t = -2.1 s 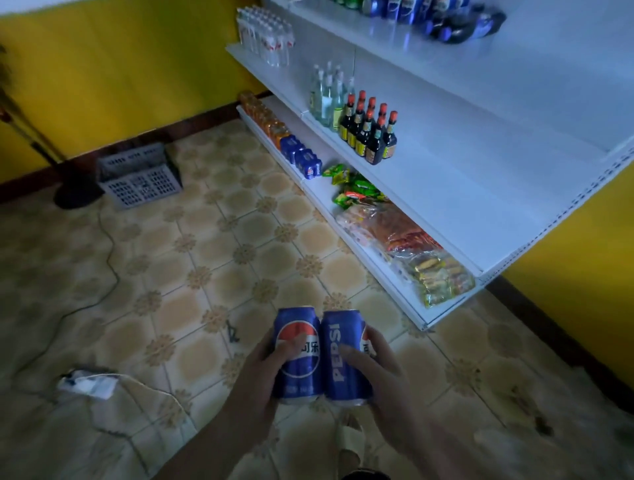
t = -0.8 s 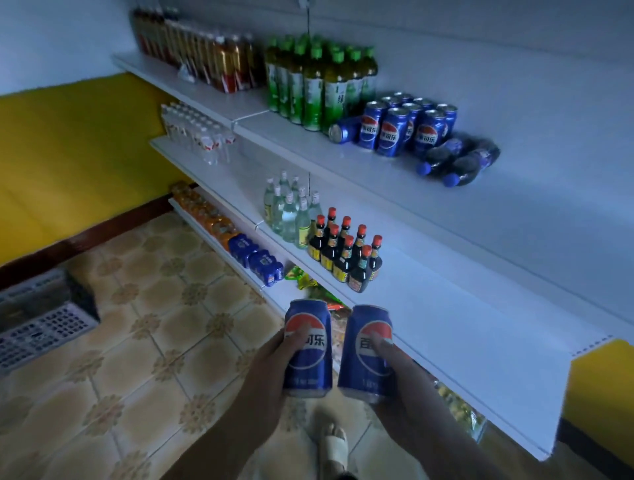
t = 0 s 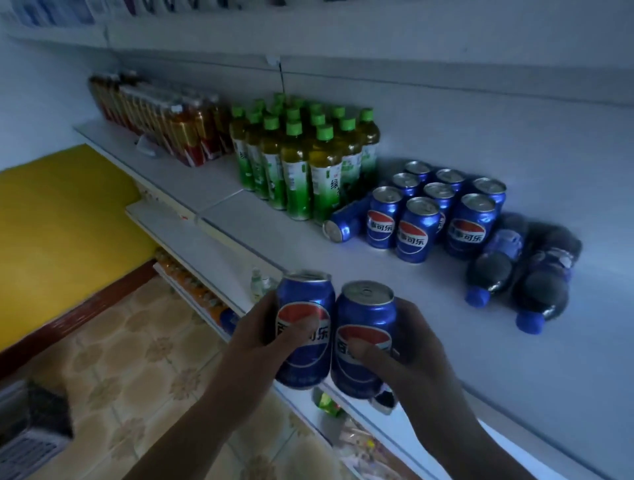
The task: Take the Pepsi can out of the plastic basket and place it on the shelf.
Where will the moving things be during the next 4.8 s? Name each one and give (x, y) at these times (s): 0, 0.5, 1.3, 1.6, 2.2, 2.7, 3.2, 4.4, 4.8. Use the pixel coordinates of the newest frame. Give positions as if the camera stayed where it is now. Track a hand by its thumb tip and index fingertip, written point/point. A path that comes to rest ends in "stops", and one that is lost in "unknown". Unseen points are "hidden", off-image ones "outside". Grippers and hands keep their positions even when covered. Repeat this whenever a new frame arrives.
blue Pepsi can: (304, 330) (350, 256) (351, 246) (361, 238) stops
blue Pepsi can: (363, 338) (391, 280) (431, 269) (447, 252) (454, 242) stops
blue Pepsi can: (343, 225) (343, 225) (343, 225) (343, 225) (343, 225) (345, 218) (297, 221) (378, 288) (421, 289)
left hand: (312, 322)/(313, 290) (350, 270)/(357, 231) (351, 251)/(371, 217) (359, 244)/(381, 209) (318, 218)/(319, 201) (346, 227)/(327, 231) (289, 218)/(283, 220) (366, 307)/(381, 261) (385, 302)/(393, 277)
right hand: (352, 354)/(366, 307) (375, 290)/(401, 258) (419, 282)/(444, 239) (436, 258)/(459, 223) (392, 260)/(388, 250) (392, 264)/(384, 262) (392, 265)/(382, 262) (404, 267)/(389, 267) (447, 314)/(440, 297)

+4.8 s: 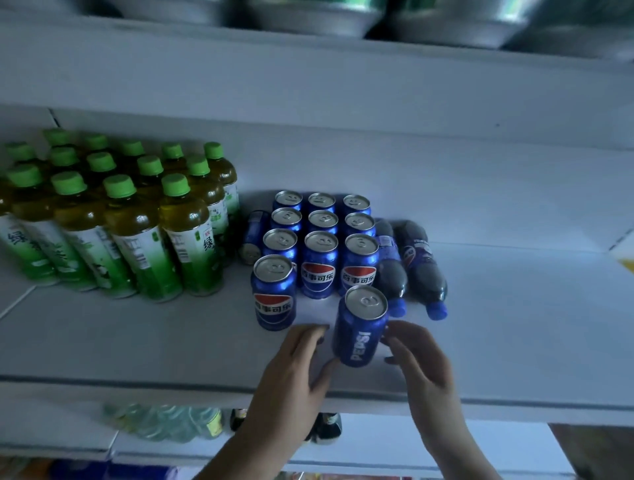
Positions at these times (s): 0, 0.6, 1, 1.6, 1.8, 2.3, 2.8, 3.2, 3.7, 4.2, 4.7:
blue Pepsi can: (360, 326) (348, 330) (332, 307) (318, 293) (315, 293) (314, 295) (315, 295) stops
blue Pepsi can: (255, 237) (255, 237) (255, 237) (254, 241) (254, 243) (253, 247) (256, 222) (257, 224) (256, 211) (320, 193) (394, 326)
left hand: (340, 362)/(335, 329) (343, 380)/(326, 329) (301, 341)/(306, 319) (250, 235)/(253, 233) (250, 231)/(253, 228) (256, 242)/(253, 233) (248, 191)/(255, 195) (256, 220)/(263, 194) (254, 208)/(252, 186) (324, 209)/(314, 153) (392, 348)/(405, 278)
right hand: (394, 341)/(384, 329) (352, 366)/(365, 345) (325, 340)/(341, 303) (308, 325)/(333, 287) (303, 326)/(332, 286) (305, 323)/(332, 290) (317, 315)/(333, 289) (316, 312)/(333, 283) (333, 305)/(333, 289) (364, 310)/(373, 292) (359, 353)/(382, 313)

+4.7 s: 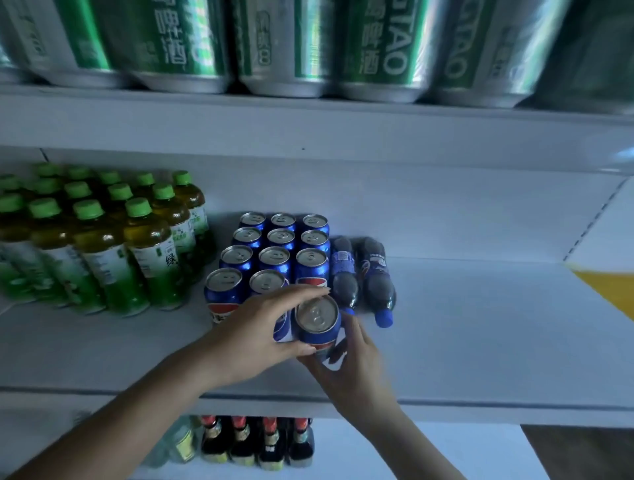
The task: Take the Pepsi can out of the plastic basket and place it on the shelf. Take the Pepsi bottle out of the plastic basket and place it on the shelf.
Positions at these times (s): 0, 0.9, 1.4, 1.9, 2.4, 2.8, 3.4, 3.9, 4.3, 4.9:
blue Pepsi can: (317, 325) (304, 303) (304, 307) hidden hidden hidden hidden hidden hidden hidden
left hand: (318, 346)/(331, 283) (268, 356)/(272, 340) (300, 388)/(303, 386) outside outside outside unknown
right hand: (296, 354)/(321, 318) (301, 330)/(328, 296) (351, 446)/(357, 414) outside unknown

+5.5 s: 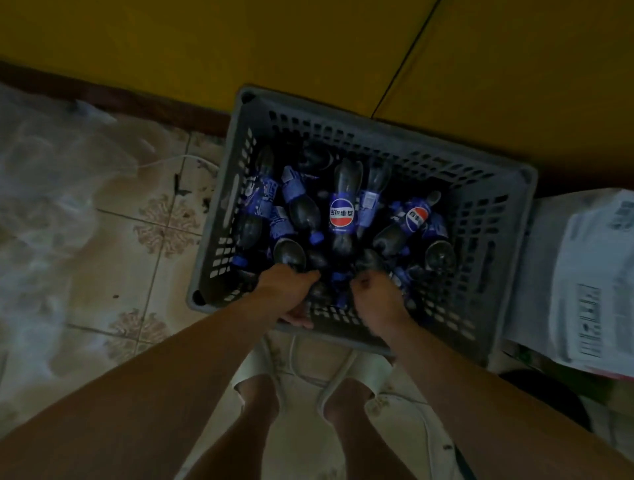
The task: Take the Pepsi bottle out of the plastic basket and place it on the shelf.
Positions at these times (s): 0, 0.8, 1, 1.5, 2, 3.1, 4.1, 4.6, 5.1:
Pepsi bottle with blue cap: (284, 238) (284, 236) (281, 237) (229, 323) hidden hidden hidden hidden hidden
Pepsi bottle with blue cap: (343, 209) (343, 209) (349, 227) (415, 293) hidden hidden hidden hidden hidden
left hand: (317, 270)/(301, 292) (302, 271)/(300, 291) (283, 267)/(279, 290) (248, 292)/(212, 350) unknown
right hand: (354, 279)/(353, 287) (332, 267)/(341, 274) (345, 271)/(348, 288) (416, 306)/(435, 357) unknown

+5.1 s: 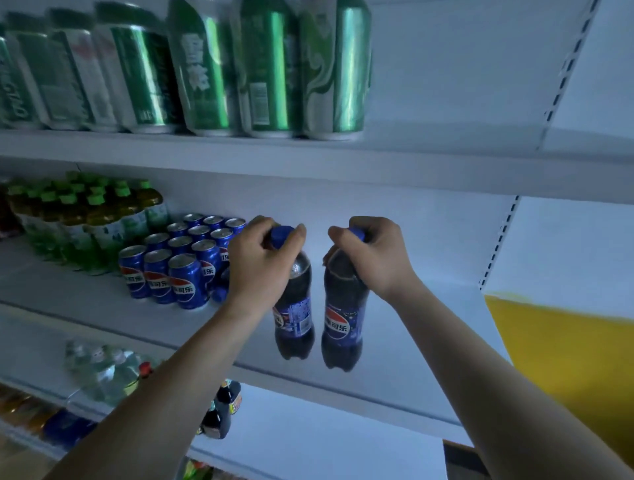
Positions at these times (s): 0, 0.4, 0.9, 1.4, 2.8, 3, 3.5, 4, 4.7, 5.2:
Pepsi bottle with blue cap: (292, 297) (281, 291) (284, 288) (298, 272) (302, 230) (302, 231) (302, 231) hidden hidden hidden
Pepsi bottle with blue cap: (344, 302) (321, 300) (327, 299) (334, 276) (329, 234) (329, 234) (329, 234) hidden hidden hidden
left hand: (301, 225)/(284, 247) (296, 230)/(277, 251) (284, 321)/(284, 286) (306, 303)/(290, 278) (309, 260)/(286, 238) (294, 285)/(292, 274) outside outside unknown
right hand: (330, 233)/(363, 250) (315, 241)/(340, 259) (305, 343)/(332, 320) (326, 310)/(332, 288) (325, 278)/(340, 272) (336, 316)/(337, 312) outside unknown

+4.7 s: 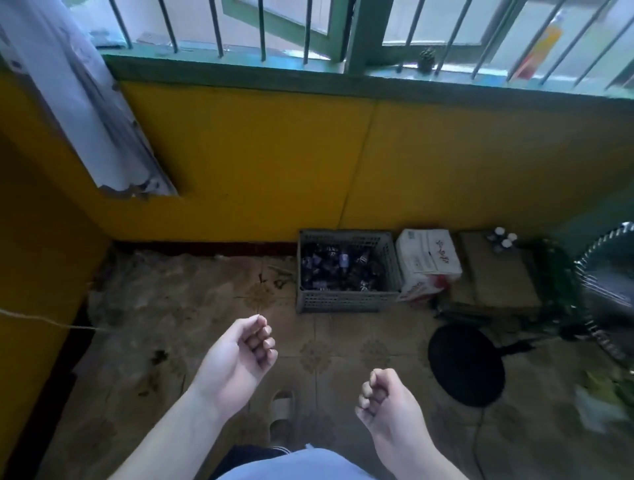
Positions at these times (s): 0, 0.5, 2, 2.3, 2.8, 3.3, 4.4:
Pepsi bottle with blue cap: hidden hidden (313, 257) (313, 257) (313, 257) (312, 260) (330, 261)
Pepsi bottle with blue cap: hidden hidden (327, 278) (327, 278) (327, 278) (327, 278) (361, 268)
left hand: (260, 321)/(267, 325) (342, 222)/(344, 223) (318, 245)/(320, 246) (308, 260)/(311, 263) (317, 276)/(307, 272) (316, 273)/(302, 265) (327, 266)/(325, 268)
right hand: (374, 378)/(376, 387) (423, 279)/(427, 283) (378, 281)/(375, 286) (358, 270)/(357, 273) (344, 287)/(345, 284) (342, 294)/(340, 288) (364, 271)/(364, 274)

